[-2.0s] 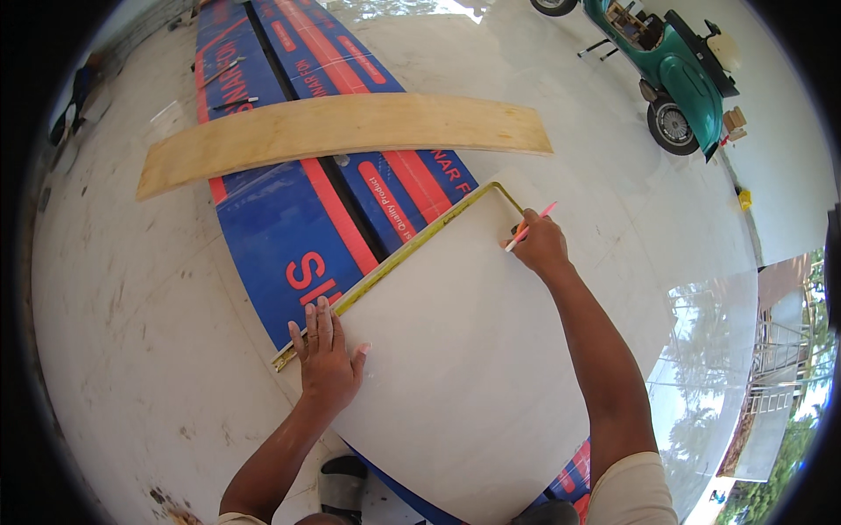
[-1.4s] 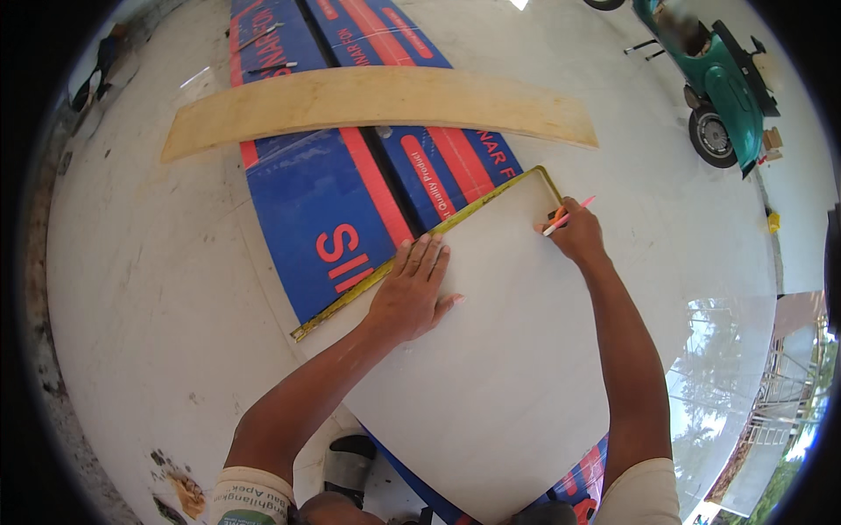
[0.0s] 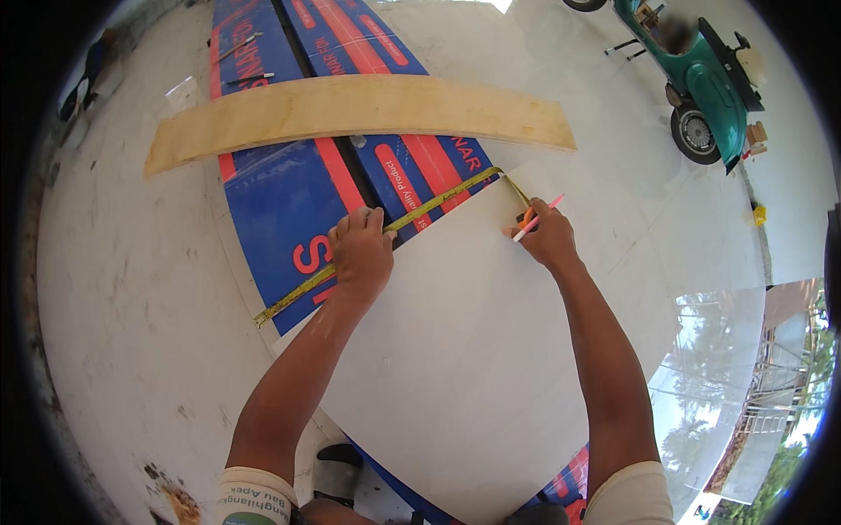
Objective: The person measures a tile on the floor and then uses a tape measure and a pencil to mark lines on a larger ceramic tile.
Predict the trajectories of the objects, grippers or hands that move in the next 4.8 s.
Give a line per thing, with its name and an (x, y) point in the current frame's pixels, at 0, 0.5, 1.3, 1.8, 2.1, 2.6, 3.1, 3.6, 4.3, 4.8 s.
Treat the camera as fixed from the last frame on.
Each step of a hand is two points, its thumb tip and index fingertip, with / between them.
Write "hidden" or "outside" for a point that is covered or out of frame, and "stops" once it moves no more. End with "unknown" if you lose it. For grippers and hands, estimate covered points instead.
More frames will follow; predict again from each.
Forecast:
black and orange tape measure with yellow blade: (526, 220) (520, 226) (530, 220) (526, 224) (548, 214) (526, 211) (508, 194) (506, 189) (493, 197) (496, 182)
pink and white marker pen: (539, 218) (539, 220) (543, 217) (537, 223) (561, 213) (539, 209) (517, 198) (513, 199) (515, 189) (506, 190)
left hand: (393, 233)/(385, 213) (370, 241)/(368, 233) (392, 240)/(389, 233) (407, 222)/(402, 222) (423, 229)/(421, 229) (429, 233)/(444, 219) (437, 234)/(446, 212) stops
right hand: (509, 234)/(533, 207) (503, 229)/(529, 215) (510, 230)/(537, 207) (509, 234)/(536, 208) (531, 223)/(558, 201) (508, 221)/(534, 203) (492, 211)/(513, 180) (494, 201)/(514, 169) (494, 176)/(493, 187) (484, 190)/(494, 199)

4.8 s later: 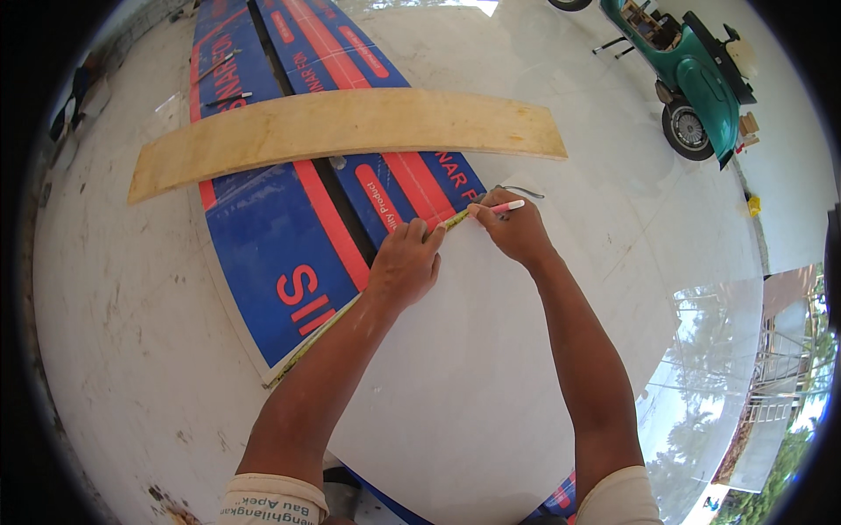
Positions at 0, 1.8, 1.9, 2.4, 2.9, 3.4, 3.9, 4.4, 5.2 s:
black and orange tape measure with yellow blade: (489, 201) (482, 204) (482, 204) (481, 203) (487, 213) (485, 264) (458, 396) (434, 481) (296, 432)
pink and white marker pen: (499, 209) (497, 210) (497, 210) (498, 208) (504, 214) (500, 266) (478, 403) (470, 500) (484, 470)
left hand: (431, 252)/(441, 229) (432, 251)/(440, 226) (433, 252)/(441, 226) (431, 251)/(440, 225) (433, 247)/(442, 223) (431, 275)/(428, 273) (421, 415)/(419, 397) (431, 501)/(432, 461) (256, 448)/(323, 426)
right hand: (476, 210)/(487, 219) (475, 215)/(482, 214) (475, 215)/(482, 214) (476, 213)/(482, 214) (480, 227)/(496, 198) (479, 272)/(497, 247) (449, 410)/(471, 385) (452, 497)/(468, 476) (459, 468)/(482, 459)

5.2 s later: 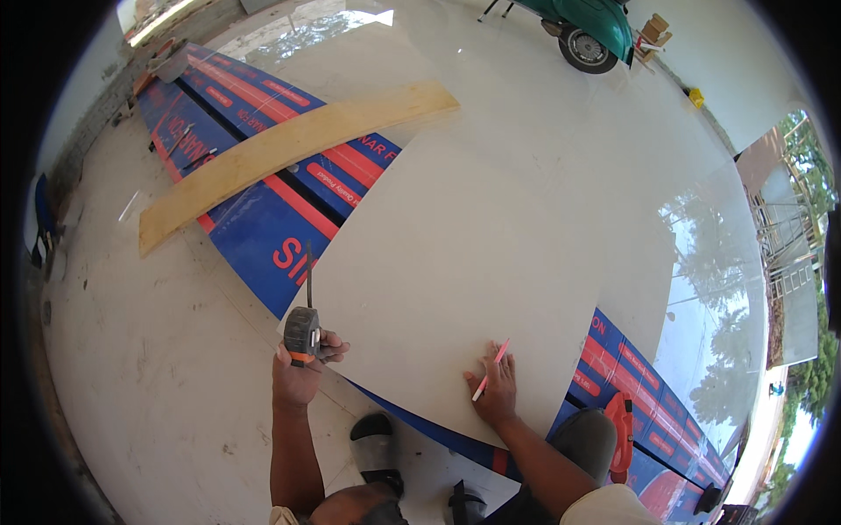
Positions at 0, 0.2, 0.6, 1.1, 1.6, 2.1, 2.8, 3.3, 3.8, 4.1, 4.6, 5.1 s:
black and orange tape measure with yellow blade: (302, 335) (334, 333) (264, 364) hidden hidden hidden hidden hidden hidden hidden hidden hidden
pink and white marker pen: (491, 370) (491, 375) (485, 380) (540, 472) hidden hidden hidden hidden hidden hidden hidden hidden
left hand: (273, 349)/(324, 333) (301, 343)/(352, 329) (231, 376)/(282, 344) unknown
right hand: (468, 376)/(485, 361) (465, 379)/(484, 365) (457, 386)/(476, 367) (510, 473)/(528, 468) (668, 516)/outside (648, 479)/(637, 516) (185, 321)/(200, 362) unknown

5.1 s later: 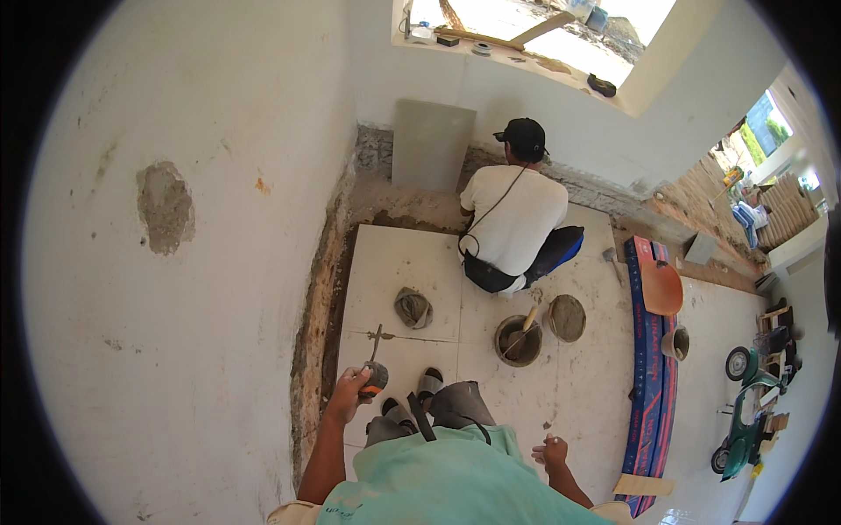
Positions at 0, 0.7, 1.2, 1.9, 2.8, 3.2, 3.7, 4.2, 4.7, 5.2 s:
black and orange tape measure with yellow blade: (373, 381) (444, 291) (435, 265) (457, 292) (452, 309) (459, 313) (484, 321) (482, 334) stops
pink and white marker pen: (552, 441) (463, 283) (448, 259) (466, 298) (454, 297) (460, 302) (485, 313) (481, 324) stops
left hand: (366, 369)/(368, 376) (452, 287)/(442, 297) (439, 255)/(433, 270) (454, 258)/(441, 261) (448, 251)/(444, 260) (458, 270)/(462, 273) (452, 255)/(456, 259) (458, 272)/(459, 274) stops
right hand: (548, 433)/(543, 441) (434, 296)/(453, 278) (419, 261)/(439, 257) (446, 294)/(456, 294) (446, 293)/(449, 301) (451, 298)/(457, 307) (472, 312)/(479, 316) (471, 322)/(480, 328) (473, 323)/(478, 328) (468, 318)/(472, 324)

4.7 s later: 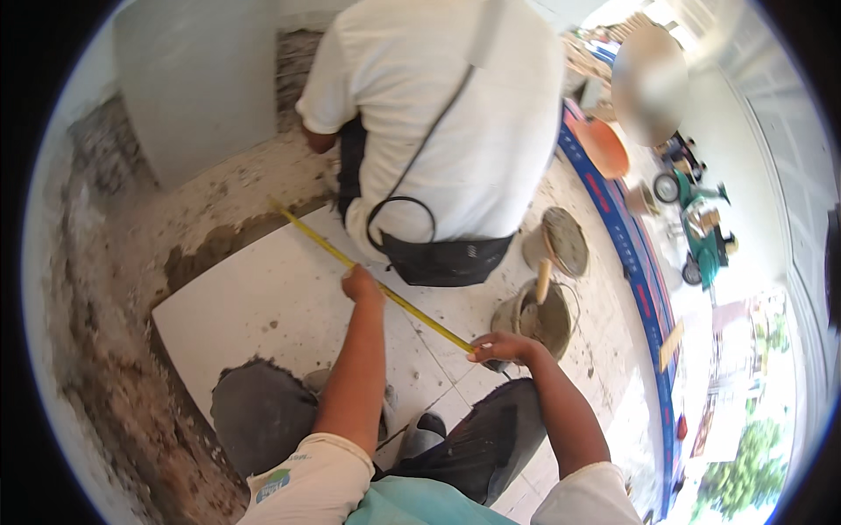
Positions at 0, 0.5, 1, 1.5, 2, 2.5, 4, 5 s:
black and orange tape measure with yellow blade: (493, 360) (480, 362) (456, 349) (453, 346) (453, 352) (474, 356) (481, 359) (410, 345)
left hand: (360, 263)/(365, 265) (362, 265)/(362, 266) (339, 257)/(335, 260) (342, 261)/(333, 257) (331, 260)/(336, 262) (351, 261)/(349, 267) (387, 284)/(388, 282) (378, 281)/(380, 278)
right hand: (474, 361)/(476, 355) (460, 359)/(460, 355) (451, 357)/(465, 359) (453, 354)/(466, 357) (455, 363)/(464, 360) (454, 358)/(453, 349) (460, 352)/(461, 352) (393, 328)/(394, 330)

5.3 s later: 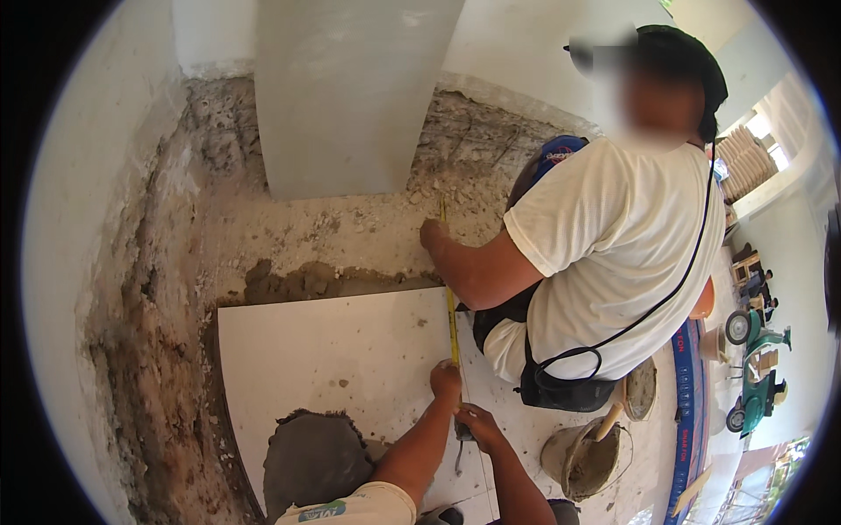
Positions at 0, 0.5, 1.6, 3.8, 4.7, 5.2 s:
black and orange tape measure with yellow blade: (464, 428) (460, 425) (454, 429) (473, 493) (452, 496) outside
left hand: (454, 366)/(455, 361) (448, 361)/(450, 360) (437, 376)/(432, 371) (294, 339)/(289, 339) unknown
right hand: (454, 412)/(455, 409) (447, 415)/(451, 409) (439, 428)/(453, 418) (489, 477)/(481, 471) (459, 442)/(434, 465) unknown

